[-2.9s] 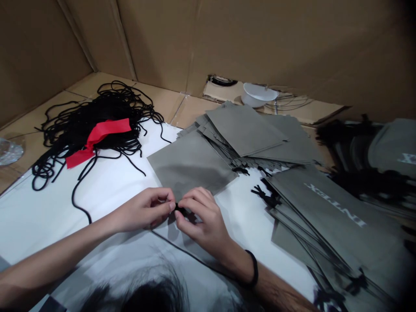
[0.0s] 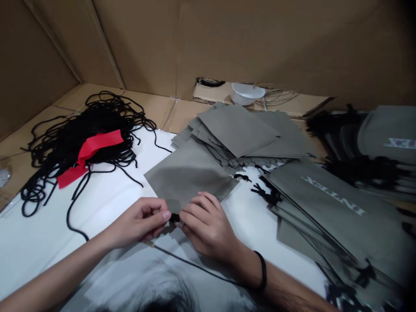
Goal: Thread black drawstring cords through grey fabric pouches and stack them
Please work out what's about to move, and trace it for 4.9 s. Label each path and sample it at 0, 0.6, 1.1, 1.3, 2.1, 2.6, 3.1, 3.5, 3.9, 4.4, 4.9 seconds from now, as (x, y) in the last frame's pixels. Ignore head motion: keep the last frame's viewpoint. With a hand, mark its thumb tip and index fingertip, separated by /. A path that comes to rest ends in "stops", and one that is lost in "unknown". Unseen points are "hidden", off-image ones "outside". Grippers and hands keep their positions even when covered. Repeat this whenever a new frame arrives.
left hand: (172, 211)/(160, 226) (170, 207)/(162, 215) (179, 228)/(176, 224) (177, 224)/(173, 223) (170, 207)/(153, 226) (169, 211)/(164, 217) (179, 224)/(169, 224) (176, 219)/(169, 214) (169, 207)/(147, 228) (156, 190)/(147, 219) (172, 217)/(170, 206)
right hand: (182, 220)/(180, 220) (187, 219)/(183, 222) (184, 223)/(179, 227) (186, 224)/(179, 226) (187, 224)/(180, 227) (186, 222)/(182, 228) (185, 225)/(179, 229) (186, 224)/(181, 227) (187, 225)/(180, 228) (184, 220)/(182, 225) (182, 222)/(180, 221)

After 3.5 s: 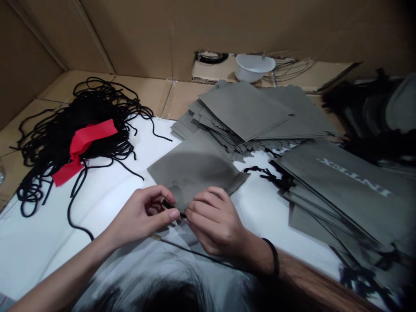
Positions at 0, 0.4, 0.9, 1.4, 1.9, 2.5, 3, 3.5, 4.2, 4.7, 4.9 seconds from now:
left hand: (182, 213)/(173, 208) (172, 201)/(151, 224) (157, 184)/(150, 215) (177, 211)/(174, 200) (176, 214)/(171, 207) (157, 207)/(163, 200) (149, 195)/(164, 189) (152, 209)/(168, 195) (154, 202)/(166, 198) (159, 201)/(165, 198) (162, 197)/(164, 198)
right hand: (192, 217)/(187, 221) (193, 218)/(186, 221) (190, 213)/(188, 218) (188, 215)/(185, 214) (192, 211)/(186, 210) (198, 215)/(183, 199) (247, 178)/(228, 169) (266, 182)/(256, 183) (274, 192)/(263, 187) (270, 191)/(262, 192) (268, 186)/(258, 188)

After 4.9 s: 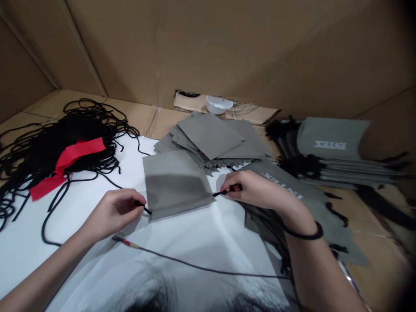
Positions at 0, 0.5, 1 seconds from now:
grey drawstring pouch: (177, 183) (195, 176) hidden
left hand: (144, 205)/(145, 207) (127, 168)/(130, 160) unknown
right hand: (228, 194)/(222, 196) (277, 168)/(258, 159) unknown

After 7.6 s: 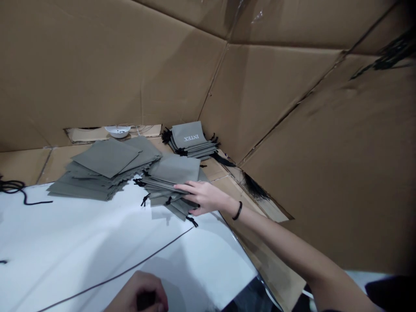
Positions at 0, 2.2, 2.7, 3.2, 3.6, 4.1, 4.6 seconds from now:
grey drawstring pouch: (176, 170) (176, 170) (172, 173) (168, 167) (164, 149) (155, 135) hidden
stack of grey INTEX pouches: (173, 182) (166, 189) (164, 188) (164, 185) (164, 183) (166, 182) (169, 162)
right hand: (189, 206)/(187, 199) (181, 205)/(170, 194) (179, 194)/(172, 186) (185, 164)/(178, 161) (173, 193)/(171, 184) (174, 184)/(168, 180) (181, 158)/(179, 154)

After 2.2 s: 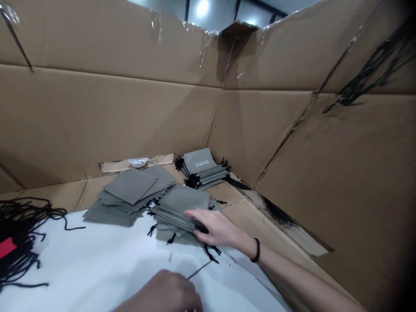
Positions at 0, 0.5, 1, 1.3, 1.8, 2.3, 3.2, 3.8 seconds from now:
grey drawstring pouch: (184, 202) (187, 198) (184, 193) (179, 177) (171, 166) hidden hidden hidden
stack of grey INTEX pouches: (182, 215) (180, 214) (180, 212) (180, 210) (182, 208) (184, 188) (183, 178) (183, 170)
left hand: (197, 311)/outside (176, 211)/(182, 204) (183, 196)/(183, 196) (170, 179)/(184, 168) (163, 160)/(169, 157) (192, 170)/(192, 175) unknown
right hand: (198, 232)/(186, 220) (195, 220)/(188, 212) (198, 190)/(191, 188) (189, 219)/(186, 210) (189, 210)/(184, 206) (194, 185)/(192, 181) (179, 232)/(175, 220) (191, 178)/(184, 175)

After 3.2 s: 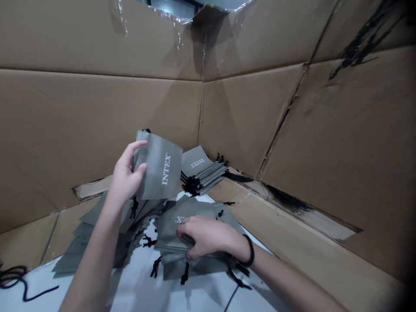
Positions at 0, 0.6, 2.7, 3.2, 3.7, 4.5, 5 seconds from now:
stack of grey INTEX pouches: (184, 186) (182, 177) (184, 173) (142, 166) (104, 164) (114, 166) (108, 166)
small bunch of grey INTEX pouches: hidden hidden (197, 246) (186, 231) (187, 224) (185, 259) (190, 251)
right hand: (191, 258)/(183, 242) (195, 185)/(184, 182) (191, 206)/(184, 189) (196, 261)/(181, 247) (188, 219)/(183, 219) (204, 251)/(188, 223) (203, 214)/(189, 212)

